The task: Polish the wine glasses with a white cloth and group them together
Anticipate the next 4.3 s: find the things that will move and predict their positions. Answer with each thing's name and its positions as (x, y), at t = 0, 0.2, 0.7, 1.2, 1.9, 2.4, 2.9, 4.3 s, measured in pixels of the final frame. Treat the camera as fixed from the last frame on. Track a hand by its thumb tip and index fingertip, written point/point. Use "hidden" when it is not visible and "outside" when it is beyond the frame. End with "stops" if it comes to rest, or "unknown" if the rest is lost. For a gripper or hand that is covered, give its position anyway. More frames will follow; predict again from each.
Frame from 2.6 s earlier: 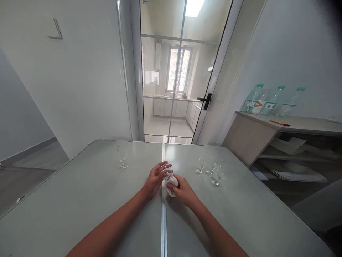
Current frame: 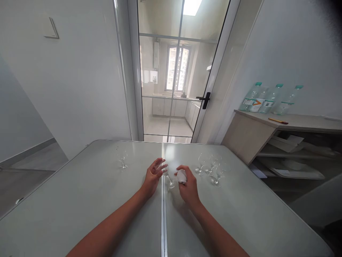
white cloth: (182, 176) (178, 183) (185, 178) (206, 181) (208, 182) (178, 171) (143, 157) (172, 184)
clear wine glass: (165, 175) (168, 174) (186, 172) (209, 173) (203, 171) stops
clear wine glass: (122, 158) (122, 158) (122, 158) (122, 158) (122, 158) (122, 158) (128, 157) (162, 165)
left hand: (162, 171)/(161, 159) (164, 173)/(163, 160) (164, 170)/(169, 164) (168, 172)/(172, 174) (169, 172)/(172, 174) unknown
right hand: (181, 182)/(177, 174) (173, 184)/(172, 181) (184, 178)/(182, 180) (203, 181)/(202, 182) (205, 184)/(207, 185) (129, 165)/(126, 152) (137, 159)/(139, 159) (178, 176)/(183, 180)

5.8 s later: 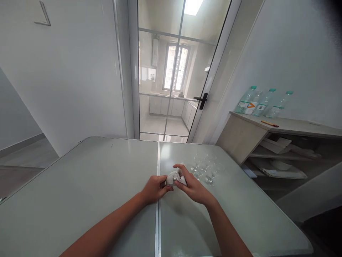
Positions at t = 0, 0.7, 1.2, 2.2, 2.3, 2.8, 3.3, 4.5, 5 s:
clear wine glass: (171, 180) (172, 183) (173, 179) (174, 177) (173, 176) (174, 176) (171, 175) (171, 172) (173, 177)
left hand: (171, 188)/(169, 188) (168, 185)/(163, 194) (173, 186)/(167, 190) (172, 178)/(164, 188) (171, 178)/(164, 188) (171, 182)/(164, 188) (168, 181)/(167, 173) (164, 176)/(166, 183) (170, 186)/(167, 190)
right hand: (176, 180)/(174, 170) (179, 180)/(175, 183) (180, 168)/(176, 171) (183, 168)/(178, 170) (182, 168)/(178, 171) (184, 168)/(181, 168) (182, 171)/(179, 165) (187, 169)/(176, 163) (175, 178)/(177, 172)

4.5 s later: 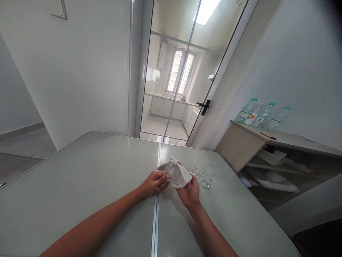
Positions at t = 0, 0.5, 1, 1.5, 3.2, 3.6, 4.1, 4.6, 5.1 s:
white cloth: (180, 176) (174, 180) (176, 178) (174, 180) (162, 196) stops
clear wine glass: (172, 173) (173, 178) (174, 180) (171, 178) (163, 176) (164, 177) (162, 178) (161, 178) (163, 175)
left hand: (166, 176)/(166, 184) (170, 187)/(167, 191) (169, 186)/(166, 192) (170, 183)/(165, 192) (162, 170)/(165, 166) (162, 168)/(166, 166) (161, 166)/(164, 164) (159, 164)/(161, 164) (162, 168)/(165, 165)
right hand: (188, 171)/(178, 164) (176, 180)/(177, 174) (173, 180)/(176, 174) (174, 179)/(175, 170) (169, 176)/(163, 186) (166, 182)/(164, 183) (165, 182)/(164, 182) (166, 181)/(164, 180) (163, 186)/(162, 185)

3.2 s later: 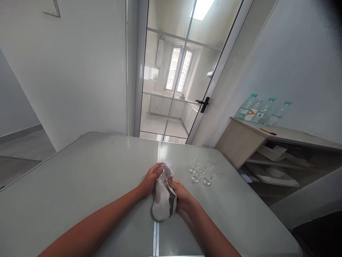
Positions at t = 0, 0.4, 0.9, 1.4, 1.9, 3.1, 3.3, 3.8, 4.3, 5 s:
white cloth: (163, 196) (164, 194) (164, 196) (165, 193) (165, 195) (166, 196) (167, 197) (166, 195) (165, 194) (166, 187)
clear wine glass: (164, 176) (165, 176) (162, 177) (161, 177) (164, 174) (165, 174) (165, 174) (165, 176) (165, 173) (159, 168)
left hand: (162, 169)/(165, 165) (162, 167)/(166, 165) (161, 165)/(164, 164) (159, 163)/(161, 163) (162, 167)/(165, 164) (164, 176)/(166, 164) (164, 176)/(166, 165) (164, 177)/(169, 164) (161, 172)/(164, 161) (155, 164)/(156, 155)
right hand: (170, 175)/(164, 185) (166, 182)/(165, 182) (166, 181)/(165, 181) (167, 180)/(164, 179) (164, 185)/(163, 184) (164, 187)/(163, 186) (163, 186)/(162, 185) (173, 174)/(164, 177) (163, 187)/(162, 184) (173, 175)/(169, 175)

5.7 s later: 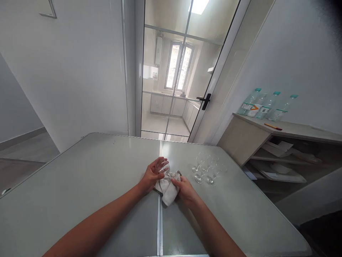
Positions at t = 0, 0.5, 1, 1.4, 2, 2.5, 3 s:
white cloth: (168, 188) (170, 190) (173, 191) (173, 190) (178, 195) (177, 208) (237, 205)
clear wine glass: (165, 170) (165, 172) (166, 173) (166, 174) (166, 173) (169, 177) (251, 175)
left hand: (164, 175)/(163, 158) (166, 178)/(164, 160) (167, 181)/(166, 162) (166, 179)/(166, 161) (162, 169)/(163, 157) (168, 184)/(172, 164) (167, 169)/(169, 166)
right hand: (172, 176)/(171, 178) (171, 180)/(174, 181) (173, 180)/(176, 180) (175, 178)/(175, 180) (180, 176)/(179, 174) (171, 184)/(172, 191) (228, 177)/(228, 179)

